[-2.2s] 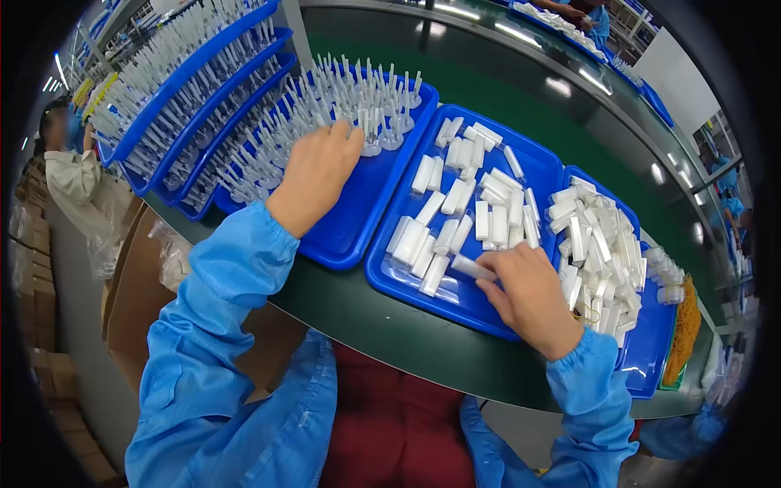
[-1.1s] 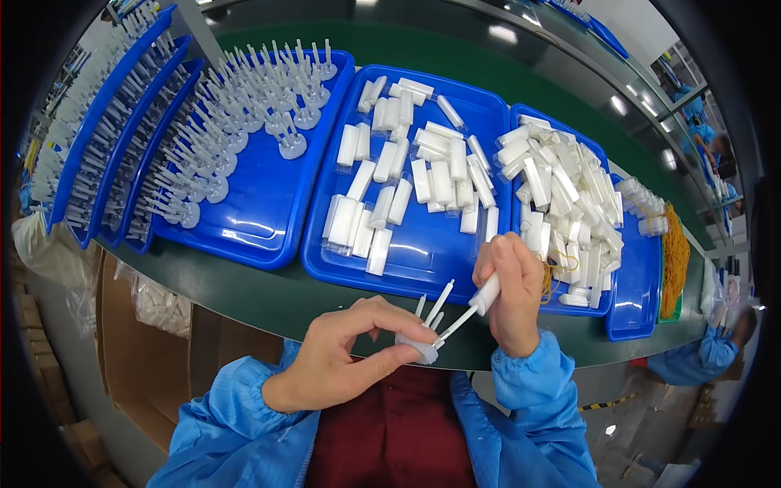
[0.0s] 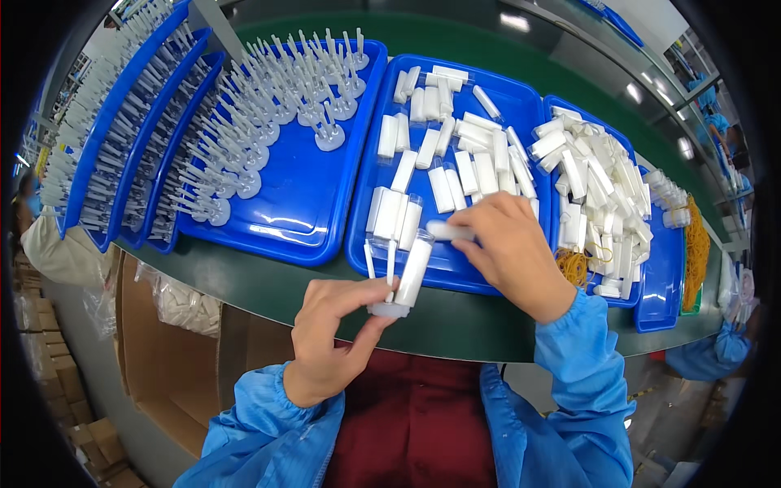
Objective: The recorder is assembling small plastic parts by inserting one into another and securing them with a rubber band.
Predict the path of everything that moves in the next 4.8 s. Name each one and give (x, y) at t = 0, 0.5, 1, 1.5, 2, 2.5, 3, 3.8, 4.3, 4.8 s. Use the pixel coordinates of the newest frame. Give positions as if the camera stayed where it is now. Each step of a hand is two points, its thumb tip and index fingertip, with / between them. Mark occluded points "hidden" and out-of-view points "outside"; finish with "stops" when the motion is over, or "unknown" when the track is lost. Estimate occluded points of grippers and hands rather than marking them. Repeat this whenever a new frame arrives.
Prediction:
clear four-pronged plastic base: (388, 307) (465, 358) (448, 343) (409, 301) (413, 297) (447, 328) (419, 322) (436, 319) (443, 318) (441, 308)
white insert in clear sleeve: (414, 272) (488, 321) hidden hidden hidden hidden hidden hidden hidden hidden
white insert in clear sleeve: (450, 231) (514, 295) (468, 333) (425, 264) (425, 261) hidden hidden hidden hidden hidden
white insert in clear sleeve: hidden hidden hidden hidden (440, 215) (486, 243) (437, 285) hidden hidden hidden
white insert in clear sleeve: hidden hidden hidden (426, 198) (444, 191) (444, 191) (444, 191) (474, 236) (489, 245) (478, 274)
left hand: (381, 312)/(380, 288) (446, 364)/(474, 350) (442, 344)/(446, 321) (398, 305)/(404, 295) (403, 304)/(414, 295) (426, 342)/(459, 334) (409, 320)/(411, 304) (416, 343)/(445, 322) (424, 344)/(454, 321) (427, 318)/(419, 272)
right hand: (465, 240)/(461, 225) (511, 242)/(504, 278) (453, 292)/(477, 302) (453, 207)/(450, 198) (453, 222)/(454, 206) (491, 236)/(487, 200) (442, 283)/(447, 237) (482, 211)/(471, 193) (491, 223)/(487, 204) (453, 288)/(476, 239)

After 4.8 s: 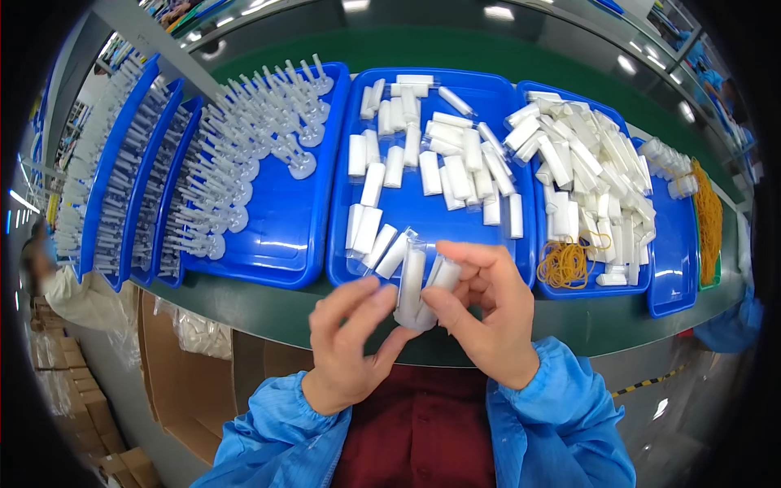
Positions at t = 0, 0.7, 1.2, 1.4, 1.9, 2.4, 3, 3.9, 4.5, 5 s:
clear four-pronged plastic base: (415, 320) (443, 344) (421, 316) (395, 317) (404, 317) (478, 382) (478, 326) (680, 202) (674, 185) hidden
clear four-pronged plastic base: hidden hidden hidden hidden hidden hidden hidden hidden (231, 198) (246, 241)
yellow rubber band: hidden hidden hidden (491, 323) (464, 307) (502, 299) (614, 248) (683, 203) hidden hidden
left hand: (412, 329)/(381, 288) (477, 361)/(479, 332) (475, 318)/(454, 305) (461, 305)/(435, 301) (447, 351)/(430, 325) (505, 368)/(523, 312) (479, 316)/(498, 321) (505, 348)/(518, 246) (265, 234)/(256, 222) (251, 248)/(248, 233)
right hand: (423, 299)/(441, 247) (455, 376)/(466, 299) (521, 297)/(534, 288) (523, 354)/(527, 348) (486, 346)/(501, 296) (486, 283)/(515, 187) (462, 386)/(441, 361) (688, 215)/(703, 205) (687, 185)/(692, 173) (423, 251)/(404, 240)

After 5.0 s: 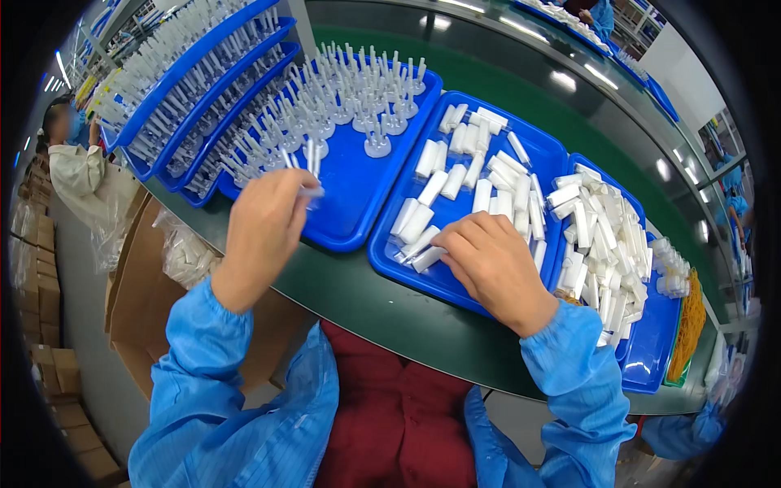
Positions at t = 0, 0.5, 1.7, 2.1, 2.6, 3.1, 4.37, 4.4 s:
clear four-pronged plastic base: (307, 189) (412, 320) (372, 302) (423, 317) (416, 314) (387, 280) (432, 319) (432, 319)
white insert in clear sleeve: (428, 257) (497, 278) (404, 278) (444, 300) (441, 297) hidden hidden hidden
white insert in clear sleeve: hidden hidden (452, 259) (480, 266) (477, 275) (407, 247) hidden hidden
white insert in clear sleeve: hidden hidden (420, 226) (420, 226) (420, 226) hidden (481, 272) (482, 271)
left hand: (304, 198)/(310, 184) (411, 333)/(404, 309) (373, 314)/(377, 293) (410, 347)/(440, 330) (406, 345)/(438, 328) (379, 294)/(382, 280) (414, 345)/(436, 334) (414, 345)/(437, 334)
right hand: (456, 261)/(447, 244) (514, 270)/(504, 276) (469, 269)/(462, 253) (484, 252)/(490, 230) (453, 293)/(483, 248) (438, 226)/(428, 205) (480, 267)/(490, 240) (481, 267)/(491, 240)

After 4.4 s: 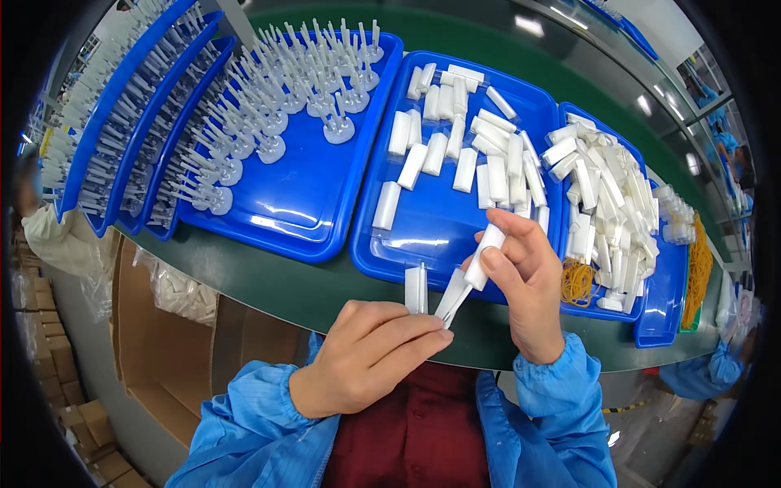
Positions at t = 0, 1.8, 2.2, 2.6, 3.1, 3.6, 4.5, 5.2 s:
clear four-pronged plastic base: (436, 326) (456, 334) (457, 336) (436, 326) (405, 337) (410, 311) (456, 316) (454, 344)
white insert in clear sleeve: hidden (499, 254) (491, 272) (475, 299) (425, 320) hidden hidden hidden
empty clear plastic sleeve: hidden hidden hidden (488, 247) (478, 252) (505, 88) (504, 44) (504, 44)
left hand: (420, 349)/(443, 336) (439, 350)/(464, 341) (439, 352)/(462, 343) (424, 335)/(426, 320) (434, 353)/(433, 306) (449, 338)/(440, 307) (500, 324)/(504, 304) (492, 357)/(488, 339)
right hand: (482, 251)/(488, 216) (516, 237)/(505, 212) (495, 263)/(503, 230) (470, 304)/(494, 263) (493, 261)/(483, 237) (516, 108)/(512, 78) (466, 362)/(462, 273) (463, 380)/(476, 318)

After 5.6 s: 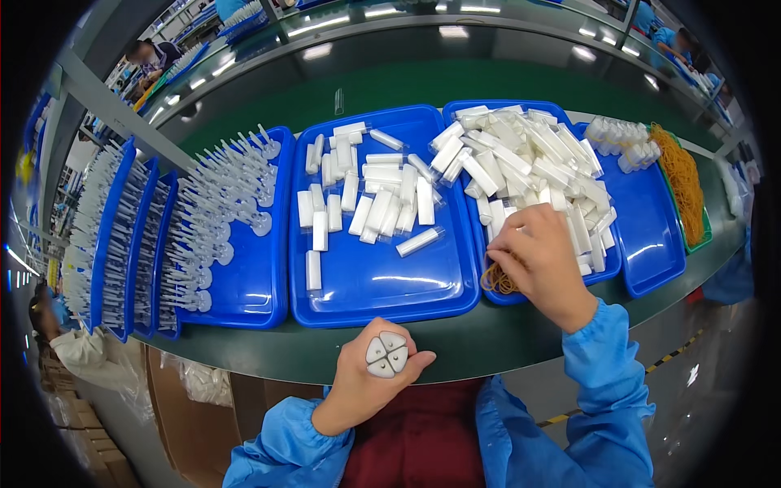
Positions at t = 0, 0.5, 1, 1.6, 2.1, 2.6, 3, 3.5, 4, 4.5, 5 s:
clear four-pronged plastic base: (387, 355) (375, 313) (432, 343) (428, 384) (357, 312) (398, 325) (417, 311) (508, 245) (624, 142) hidden hidden
clear four-pronged plastic base: (260, 223) (260, 223) (260, 223) (260, 223) (260, 223) (260, 223) (260, 223) (260, 223) (260, 223) (246, 214) (285, 287)
white insert in clear sleeve: (419, 242) (419, 242) (419, 242) (419, 242) (419, 242) (419, 242) (419, 242) (419, 242) (419, 242) (419, 242) (385, 258)
yellow rubber band: hidden (428, 304) (431, 305) (436, 307) (396, 365) (428, 341) (403, 315) (497, 240) hidden hidden hidden
left hand: (421, 357)/(405, 342) (427, 308)/(403, 303) (446, 346)/(441, 324) (454, 378)/(446, 342) (401, 326)/(407, 307) (426, 335)/(362, 247) (411, 345)/(377, 269) (422, 341)/(384, 258) (343, 302)/(327, 264) (259, 227)/(258, 213) (293, 295)/(277, 281)
right hand: (505, 250)/(505, 241) (452, 296)/(455, 285) (410, 374)/(394, 301) (428, 249)/(452, 183) (439, 405)/(414, 384) (401, 368)/(394, 263) (405, 329)/(403, 302) (524, 260)/(548, 218) (616, 150)/(628, 142) (467, 233)/(447, 220) (392, 274)/(389, 258)

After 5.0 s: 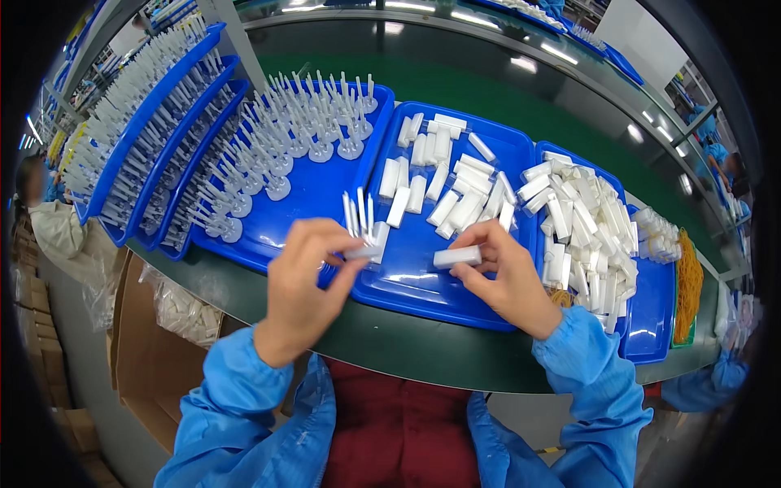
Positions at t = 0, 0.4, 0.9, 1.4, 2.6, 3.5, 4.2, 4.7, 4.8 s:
clear four-pronged plastic base: (361, 250) (417, 296) (429, 346) (436, 346) (400, 341) (403, 336) (380, 329) (409, 340) (410, 337)
white insert in clear sleeve: (458, 256) (468, 263) (481, 273) (486, 285) (420, 308) hidden hidden hidden hidden
white insert in clear sleeve: (378, 242) (378, 242) (378, 242) (378, 242) (461, 239) (430, 311) (397, 300) hidden hidden
white insert in clear sleeve: hidden hidden (399, 206) (399, 206) (399, 206) (399, 206) (442, 236) (430, 308) (434, 309)
left hand: (356, 259)/(355, 240) (414, 306)/(412, 287) (425, 356)/(422, 337) (430, 354)/(429, 335) (387, 347)/(401, 328) (390, 344)/(389, 332) (374, 341)/(383, 331) (396, 352)/(406, 340) (394, 344)/(396, 331)
right hand: (459, 274)/(462, 258) (469, 279)/(453, 254) (499, 254)/(485, 232) (503, 267)/(493, 243) (463, 245)/(456, 211) (422, 320)/(436, 273) (444, 250)/(443, 212) (433, 316)/(447, 265) (426, 325)/(447, 271)

